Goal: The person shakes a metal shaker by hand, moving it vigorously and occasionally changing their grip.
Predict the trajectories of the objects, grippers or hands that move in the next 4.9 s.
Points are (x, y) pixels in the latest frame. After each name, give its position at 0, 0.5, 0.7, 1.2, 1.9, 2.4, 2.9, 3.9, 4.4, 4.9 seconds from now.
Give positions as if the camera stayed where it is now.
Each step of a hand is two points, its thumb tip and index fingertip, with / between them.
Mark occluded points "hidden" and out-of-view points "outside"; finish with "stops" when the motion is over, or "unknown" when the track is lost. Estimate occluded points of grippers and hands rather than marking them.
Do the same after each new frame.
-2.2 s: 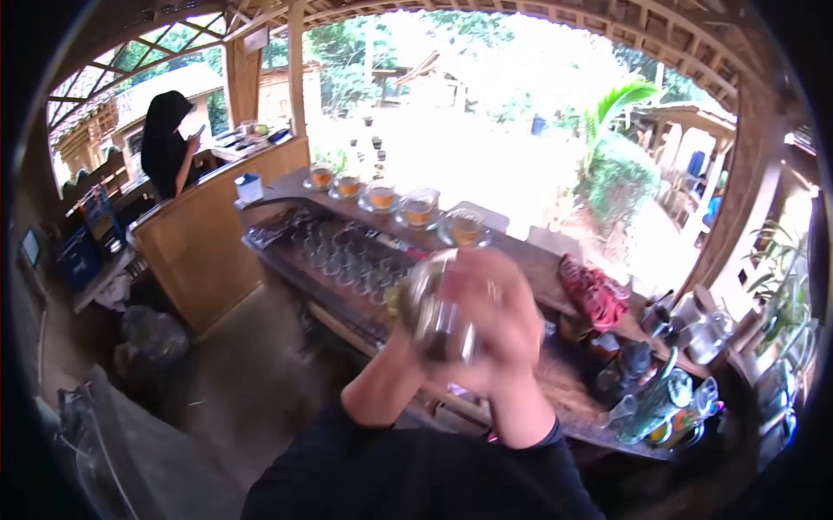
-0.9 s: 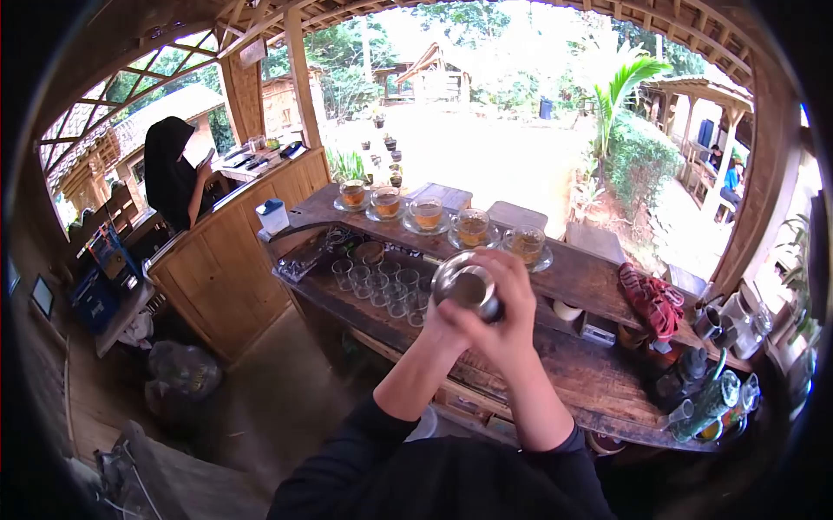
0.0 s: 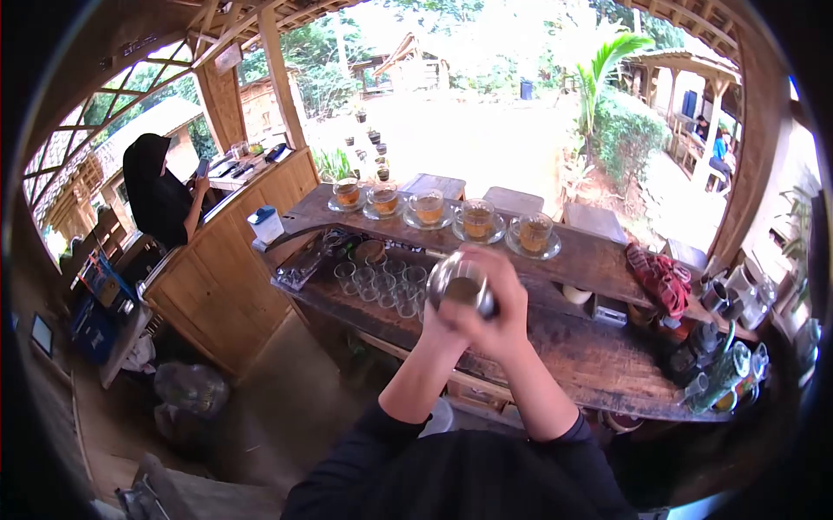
stainless steel cocktail shaker: (463, 285) (432, 315) (418, 396) (346, 393) (330, 307) (320, 317) (388, 343) (561, 374) (639, 322) (709, 290)
left hand: (443, 274)/(474, 264) (416, 287)/(452, 277) (354, 310)/(436, 282) (304, 308)/(380, 282) (320, 304)/(345, 285) (320, 280)/(354, 255) (377, 273)/(438, 276) (504, 272)/(572, 268) (610, 239)/(651, 249) (696, 227)/(731, 247)
right hand: (455, 321)/(470, 279) (416, 369)/(428, 314) (407, 446)/(402, 437) (341, 461)/(326, 469) (301, 343)/(299, 301) (310, 343)/(300, 302) (374, 388)/(361, 358) (545, 421)/(556, 423) (643, 355)/(653, 347) (706, 310)/(736, 276)

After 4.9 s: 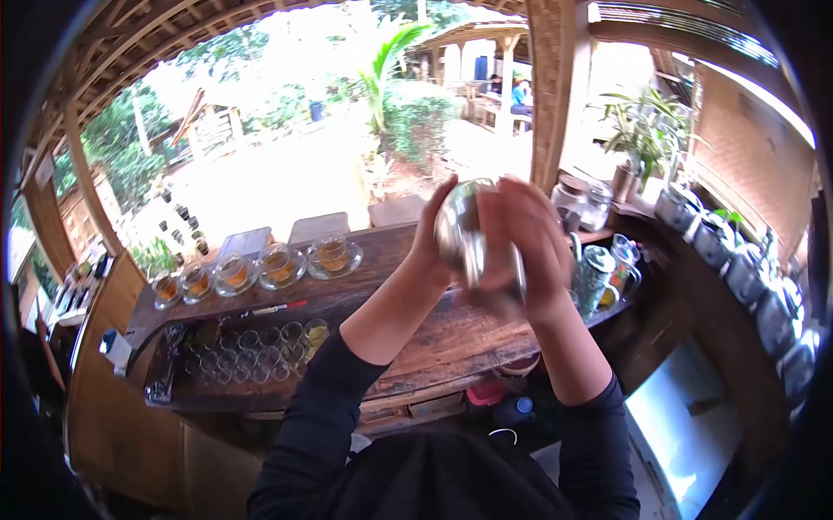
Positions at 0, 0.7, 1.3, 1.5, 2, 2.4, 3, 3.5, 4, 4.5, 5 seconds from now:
stainless steel cocktail shaker: (479, 238) (629, 264) (658, 208) (664, 238) (627, 272) (462, 293) (247, 405) (222, 381) (228, 366) (227, 374) (233, 364)
left hand: (444, 186)/(500, 183) (584, 129)/(653, 150) (609, 125)/(642, 144) (614, 147)/(650, 160) (531, 146)/(569, 135) (370, 181)/(429, 162) (163, 306)/(225, 246) (182, 360)/(188, 307) (222, 351)/(233, 336) (215, 367)/(227, 352) (227, 355)/(243, 330)
right hand: (475, 260)/(491, 214) (616, 262)/(654, 241) (664, 228)/(699, 207) (672, 275)/(701, 241) (633, 344)/(693, 292) (470, 359)/(487, 350) (275, 487)/(265, 500) (229, 425)/(201, 379) (219, 402)/(195, 364) (228, 412)/(206, 372) (229, 392)/(214, 347)

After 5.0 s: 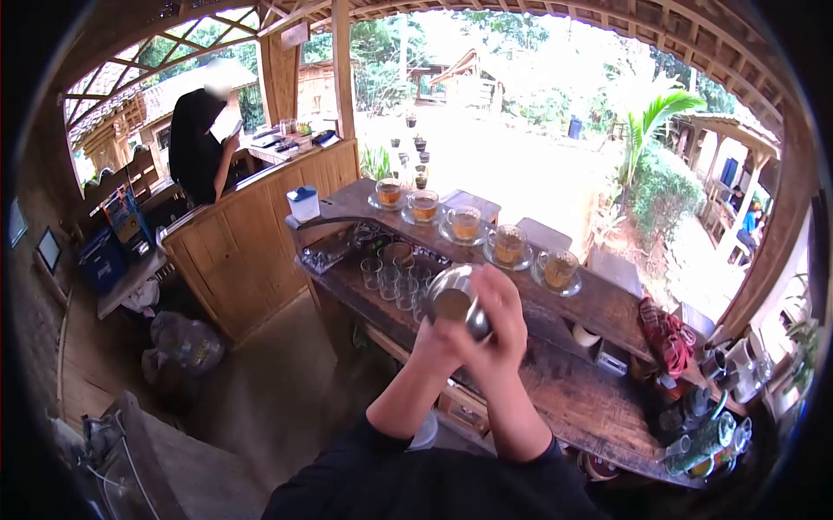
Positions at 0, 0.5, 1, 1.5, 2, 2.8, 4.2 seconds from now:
stainless steel cocktail shaker: (458, 303) (443, 322) (412, 355) (392, 367) (384, 363) (387, 332) (493, 413)
left hand: (448, 291)/(476, 282) (417, 283)/(463, 281) (385, 273)/(449, 278) (360, 282)/(436, 280) (344, 292)/(427, 276) (398, 256)/(462, 273) (436, 313)/(521, 297)
right hand: (447, 324)/(474, 284) (428, 362)/(456, 325) (399, 401)/(406, 372) (378, 436)/(377, 436) (365, 442)/(350, 440) (355, 371)/(350, 353) (479, 503)/outside

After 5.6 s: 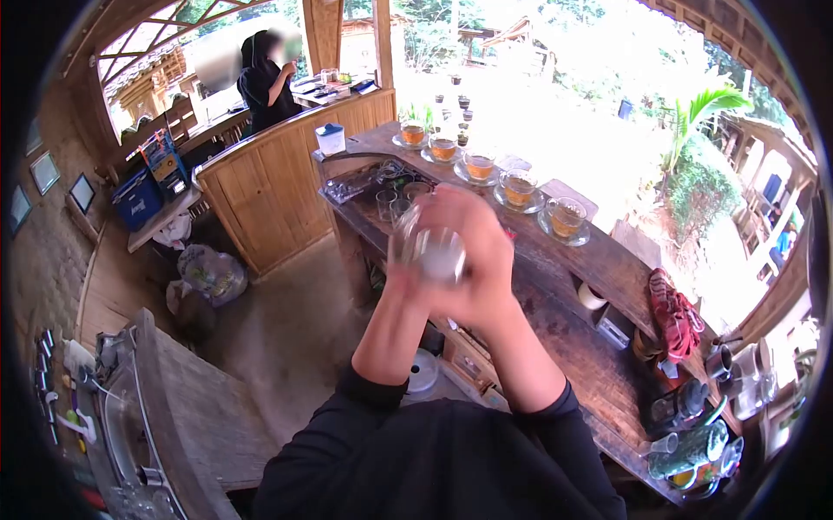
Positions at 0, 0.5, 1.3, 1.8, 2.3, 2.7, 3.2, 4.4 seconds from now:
stainless steel cocktail shaker: (431, 247) (378, 213) (486, 202) (704, 315) (790, 380) hidden (718, 301) (432, 215)
left hand: (390, 231)/(414, 203) (353, 174)/(415, 177) (464, 191)/(495, 190) (677, 274)/(698, 289) (783, 311)/(788, 340) unknown
right hand: (407, 264)/(423, 226) (351, 216)/(358, 187) (474, 212)/(500, 171) (707, 339)/(730, 305) unknown

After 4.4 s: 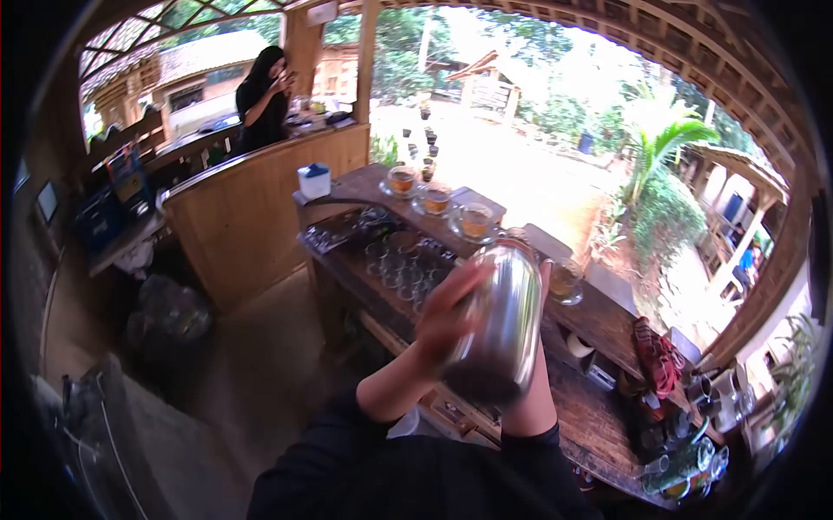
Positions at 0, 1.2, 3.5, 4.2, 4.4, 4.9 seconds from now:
stainless steel cocktail shaker: (498, 318) (467, 371) (499, 314) (496, 371) (488, 327) (494, 291)
left hand: (514, 351)/(450, 301) (537, 320)/(471, 303) (527, 354)/(468, 296) (563, 394)/(477, 364) (526, 367)/(477, 295) (531, 326)/(486, 271)
right hand: (521, 268)/(490, 254) (523, 347)/(479, 272) (538, 305)/(520, 266) (535, 350)/(501, 279) (522, 313)/(491, 281) (524, 301)/(485, 277)

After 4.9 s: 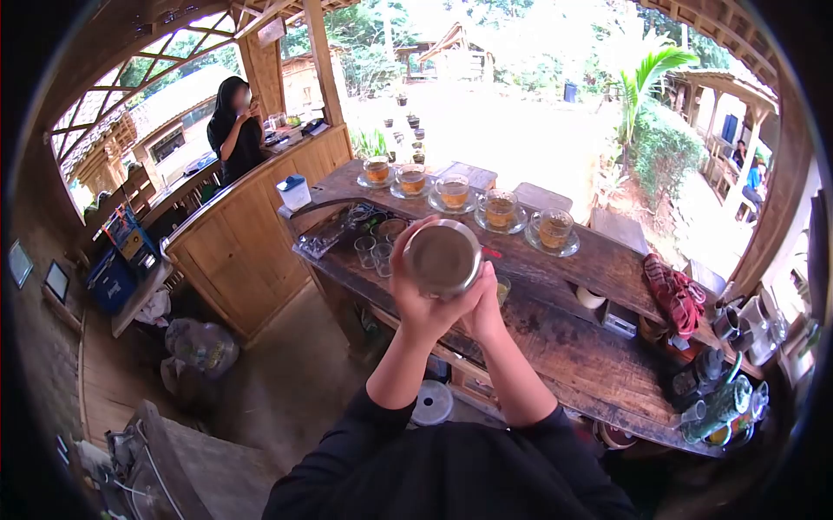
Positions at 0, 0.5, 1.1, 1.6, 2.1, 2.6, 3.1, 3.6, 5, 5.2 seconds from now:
stainless steel cocktail shaker: (442, 259) (419, 257) (375, 350) (385, 367) (438, 372) (614, 286) (756, 321) (775, 347) (731, 314) (691, 408)
left hand: (482, 288)/(408, 240) (454, 284)/(391, 236) (425, 425)/(291, 353) (426, 447)/(295, 407) (495, 384)/(413, 313) (639, 306)/(626, 215) (753, 373)/(779, 307) (775, 384)/(788, 333) (740, 355)/(743, 294) (705, 505)/(761, 374)
right hand: (484, 262)/(446, 246) (465, 264)/(442, 251) (441, 353)/(443, 249) (446, 371)/(450, 255) (494, 368)/(489, 248) (621, 286)/(606, 228) (712, 310)/(690, 270) (759, 355)/(747, 316) (728, 345)/(711, 308) (721, 405)/(716, 310)

